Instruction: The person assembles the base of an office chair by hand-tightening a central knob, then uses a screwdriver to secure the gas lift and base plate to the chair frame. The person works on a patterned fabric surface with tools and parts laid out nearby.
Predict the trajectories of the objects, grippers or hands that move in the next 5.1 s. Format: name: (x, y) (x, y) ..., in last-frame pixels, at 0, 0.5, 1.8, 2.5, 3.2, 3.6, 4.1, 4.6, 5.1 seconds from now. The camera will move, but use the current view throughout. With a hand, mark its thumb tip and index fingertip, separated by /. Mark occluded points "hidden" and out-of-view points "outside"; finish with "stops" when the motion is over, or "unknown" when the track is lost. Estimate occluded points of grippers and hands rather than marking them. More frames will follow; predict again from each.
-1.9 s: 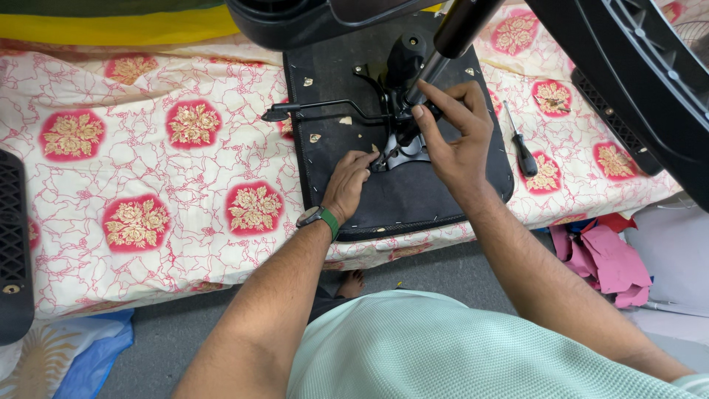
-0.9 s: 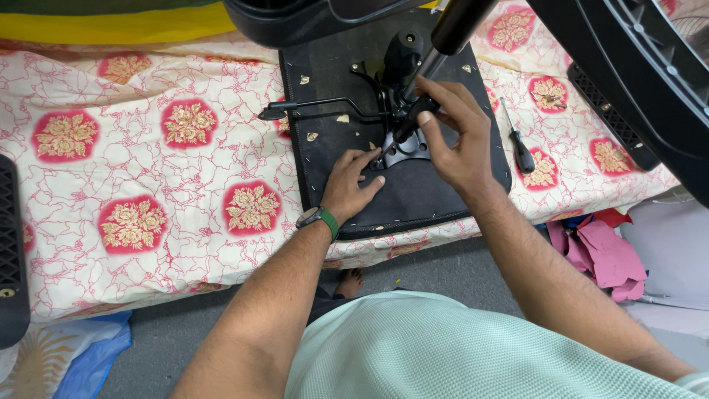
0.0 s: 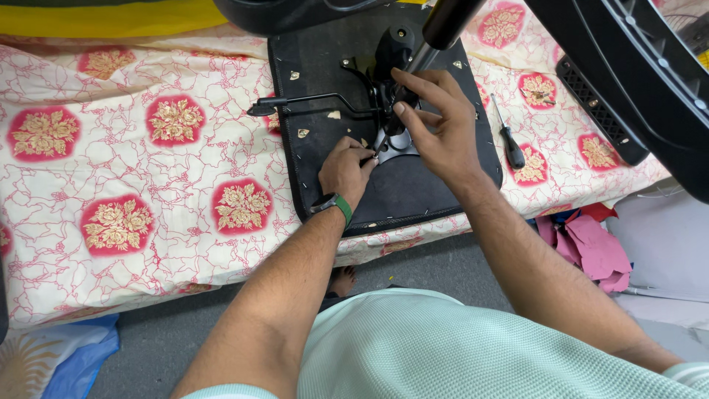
large black-handled screwdriver: (392, 125) (420, 114) (398, 162) (449, 188) (571, 148) (584, 138) (583, 126) (567, 99) (559, 101)
small metal screw: (374, 158) (361, 150) (354, 154) (429, 174) (557, 143) (570, 138) (566, 128) (552, 102) (541, 105)
left hand: (376, 161)/(374, 155) (363, 152)/(363, 148) (351, 153)/(357, 154) (432, 170)/(429, 171) (556, 147)/(552, 138) (575, 138)/(567, 134) (536, 129)/(531, 123) (523, 131)/(518, 123) (522, 134)/(517, 126)
right hand: (398, 107)/(396, 70) (460, 98)/(465, 93) (430, 172)/(419, 178) (466, 209)/(443, 184) (560, 141)/(551, 147) (575, 136)/(564, 140) (572, 126)/(567, 126) (554, 103)/(557, 103) (546, 108)/(549, 104)

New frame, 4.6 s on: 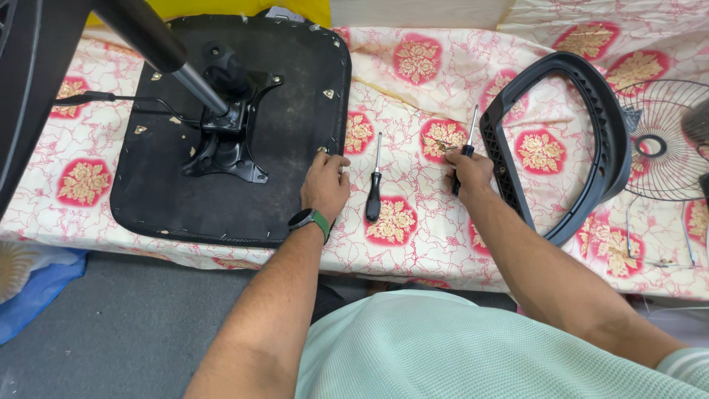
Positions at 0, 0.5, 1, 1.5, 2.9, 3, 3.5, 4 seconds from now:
large black-handled screwdriver: (466, 153) (457, 153) (459, 153) (419, 75) (346, 140) (337, 86) (235, 118) (245, 123)
black office chair with wheeled base: (225, 119) (225, 119) (225, 119) (217, 120) (203, 123) (204, 123) (196, 126) (194, 124)
left hand: (346, 176)/(346, 165) (339, 178)/(339, 168) (309, 157)/(312, 158) (145, 73)/(150, 64) outside outside outside (111, 72)/(94, 45)
right hand: (449, 154)/(452, 154) (438, 158)/(447, 154) (439, 158)/(448, 150) (403, 63)/(389, 71) (314, 97)/(289, 96) (280, 114)/(272, 113) (159, 177)/(166, 126) (174, 175)/(172, 145)

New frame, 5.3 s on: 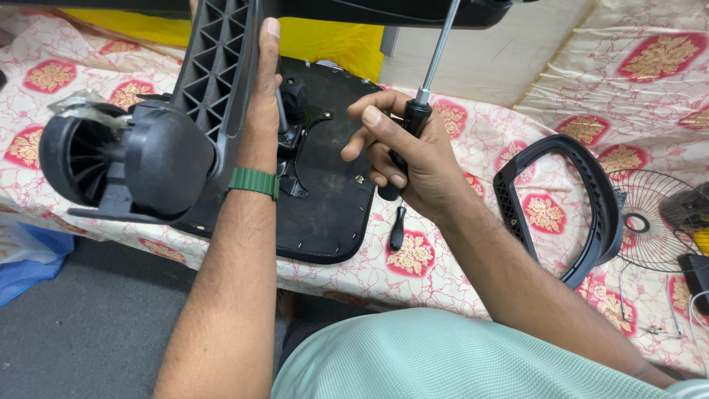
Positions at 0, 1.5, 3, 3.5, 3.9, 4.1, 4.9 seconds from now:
large black-handled screwdriver: (419, 107) (505, 72) (532, 48) (564, 74) (487, 98) (478, 95) hidden
black office chair with wheeled base: (286, 139) (288, 122) (288, 103) (285, 105) (284, 107) (282, 103) (275, 103)
left hand: (272, 43)/(263, 27) (293, 24)/(269, 33) (293, 27)/(281, 30) (312, 30)/(299, 30) (312, 38)/(301, 42) (309, 35)/(306, 40) (315, 38)/(300, 26)
right hand: (372, 111)/(357, 115) (478, 40)/(475, 27) (466, 41)/(492, 34) (518, 63)/(556, 47) (508, 88)/(500, 60) (502, 95)/(472, 66) (619, 108)/(554, 95)

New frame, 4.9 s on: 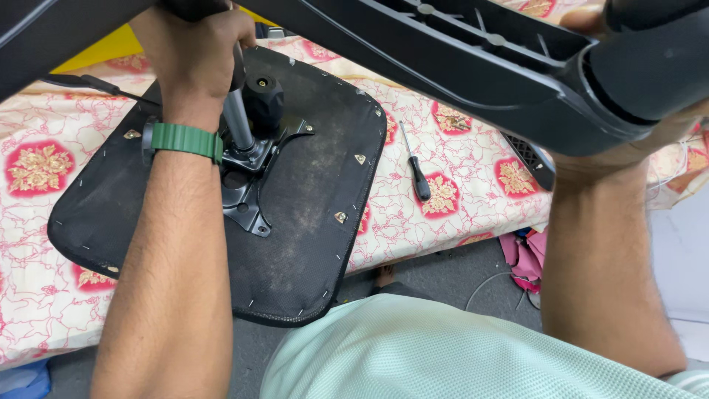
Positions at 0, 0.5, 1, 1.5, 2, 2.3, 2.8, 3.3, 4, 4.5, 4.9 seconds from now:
large black-handled screwdriver: hidden hidden outside outside (512, 310) (458, 344) (398, 276) (455, 197) (450, 176) (442, 172) (441, 172)
black office chair with wheeled base: (248, 153) (254, 158) (294, 153) (332, 195) (303, 184) (294, 194) (281, 163) (246, 157) (259, 152) (269, 141) (287, 134)
left hand: (245, 28)/(218, 19) (259, 12)/outside outside outside (289, 51)/(294, 36) (284, 53)/(288, 36) (256, 76)/(263, 52) (206, 67)/(154, 26) (426, 216)/(416, 195) (424, 209)/(399, 187) (424, 206)/(391, 192)
right hand: outside/(625, 29) outside/(620, 66) (646, 210)/(607, 154) (522, 340)/(464, 319) outside outside (328, 366)/(309, 354) (421, 182)/(415, 205) (427, 179)/(434, 180) stops

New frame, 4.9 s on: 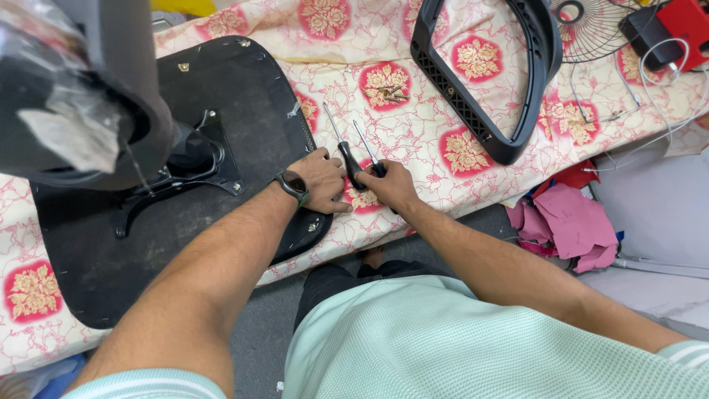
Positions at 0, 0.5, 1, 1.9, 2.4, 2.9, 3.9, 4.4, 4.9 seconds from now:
large black-handled screwdriver: (378, 168) (381, 167) (377, 171) (424, 152) (348, 161) (292, 188) (230, 176) (213, 178) (209, 178)
black office chair with wheeled base: (172, 166) (189, 167) (156, 184) (138, 206) (137, 194) stops
left hand: (350, 211)/(321, 198) (352, 210)/(324, 194) (352, 212)/(347, 192) (236, 228)/(218, 204) (238, 228)/(221, 201) (234, 227)/(219, 205) (252, 199)/(238, 183) (258, 189)/(253, 180) (259, 186)/(253, 177)
right hand: (359, 178)/(370, 180) (363, 176)/(373, 181) (358, 181)/(376, 182) (397, 158)/(424, 157) (315, 157)/(324, 156) (289, 203)/(286, 179) (223, 163)/(225, 138) (200, 166)/(206, 143) (198, 169)/(201, 144)

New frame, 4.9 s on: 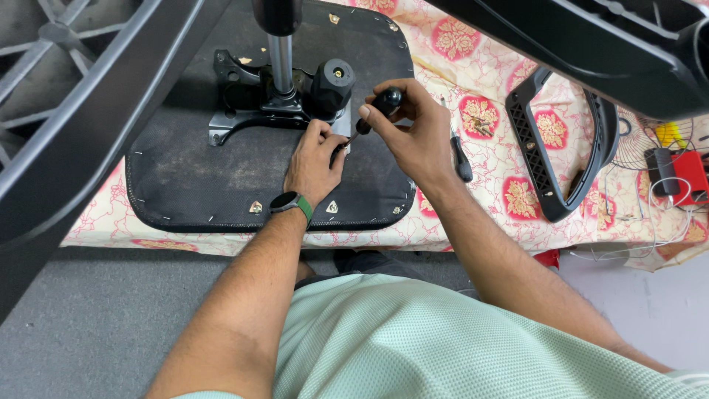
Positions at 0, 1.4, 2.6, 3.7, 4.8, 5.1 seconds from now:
right hand: (365, 112)/(378, 93) (355, 131)/(356, 69) (355, 120)/(347, 75) (369, 112)/(381, 62) (366, 110)/(365, 72) (364, 115)/(369, 76)

